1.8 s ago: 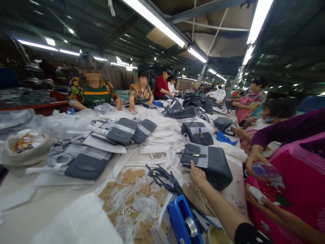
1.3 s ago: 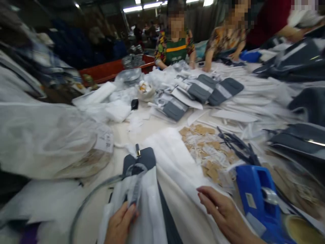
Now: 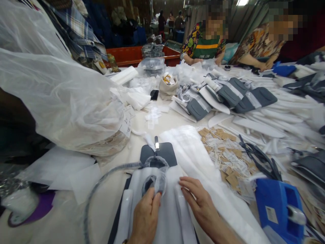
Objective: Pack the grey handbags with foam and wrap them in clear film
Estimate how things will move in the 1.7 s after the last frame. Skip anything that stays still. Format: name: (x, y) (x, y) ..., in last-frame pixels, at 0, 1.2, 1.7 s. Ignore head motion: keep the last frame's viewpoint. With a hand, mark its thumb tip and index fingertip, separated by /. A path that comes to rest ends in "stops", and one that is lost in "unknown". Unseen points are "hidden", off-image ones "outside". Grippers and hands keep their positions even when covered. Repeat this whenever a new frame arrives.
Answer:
grey handbag with white foam padding: (155, 203) (151, 219) (150, 215)
left hand: (156, 194)/(158, 201) (165, 195)/(165, 201) (165, 193)/(165, 197)
right hand: (183, 191)/(176, 186) (179, 227)/(183, 217) (176, 239)/(185, 233)

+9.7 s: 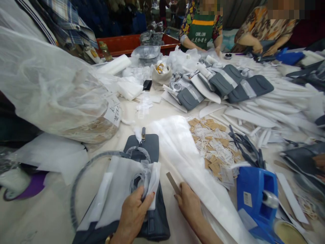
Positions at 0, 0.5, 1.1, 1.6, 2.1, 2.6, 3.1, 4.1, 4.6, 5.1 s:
coiled grey strap in clear film: (140, 183) (140, 183) (141, 184) (139, 189) (138, 195) (137, 198) (138, 198) (140, 199) stops
brown and white paper strip: (174, 185) (176, 194) (156, 192) (137, 190) (136, 200) hidden hidden (155, 206) (152, 207) (149, 208)
left hand: (151, 192)/(146, 202) (151, 192)/(147, 201) (151, 195)/(150, 202) (150, 203)/(151, 203) (148, 211)/(139, 196) (147, 211)/(145, 201) (149, 212)/(146, 202) (150, 213)/(146, 199) (150, 210)/(146, 202) (149, 209)/(145, 202)
right hand: (179, 195)/(178, 191) (174, 195)/(183, 203) (157, 192)/(162, 199) (152, 199)/(155, 201) (154, 200)/(156, 204) (154, 205)/(150, 207) (156, 207)/(153, 206) (156, 206)/(159, 207) stops

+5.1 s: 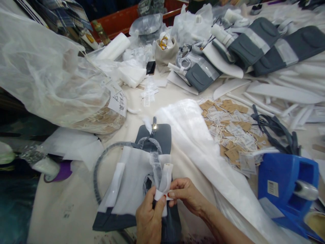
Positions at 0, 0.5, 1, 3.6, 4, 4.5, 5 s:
brown and white paper strip: (160, 196) (162, 195) (166, 193) (170, 192) (160, 196) (162, 194) (164, 192)
piece of clear tape: hidden hidden hidden (221, 202) (162, 192) (163, 192) (165, 191)
left hand: (161, 195)/(157, 188) (163, 198)/(159, 188) (166, 197)/(165, 187) (168, 196)/(167, 187) (160, 198)/(162, 190) (162, 198)/(159, 186) (163, 195)/(156, 184)
right hand: (170, 195)/(169, 194) (166, 193)/(170, 194) (170, 193)/(173, 196) (206, 214)/(199, 217) (165, 198)/(160, 198) (163, 188)/(166, 169) (171, 193)/(167, 170)

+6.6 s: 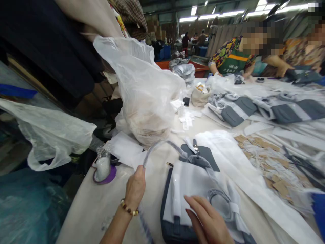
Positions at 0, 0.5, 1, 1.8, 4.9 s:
long grey strap in clear film: (146, 159) (150, 153) (143, 173) (153, 189) (173, 171)
left hand: (144, 171)/(147, 174) (143, 178)/(148, 169) (113, 208)/(118, 201) (147, 195)/(145, 197) unknown
right hand: (194, 211)/(186, 195) (189, 133)/(181, 129) (199, 134)/(191, 126) (190, 156)/(171, 145) (190, 159)/(192, 160)

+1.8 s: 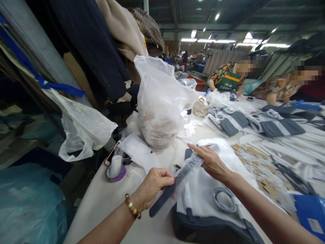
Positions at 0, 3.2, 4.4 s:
long grey strap in clear film: (179, 178) (184, 171) (196, 186)
right hand: (203, 155)/(189, 145) (196, 161)/(197, 163) (220, 151)/(212, 143)

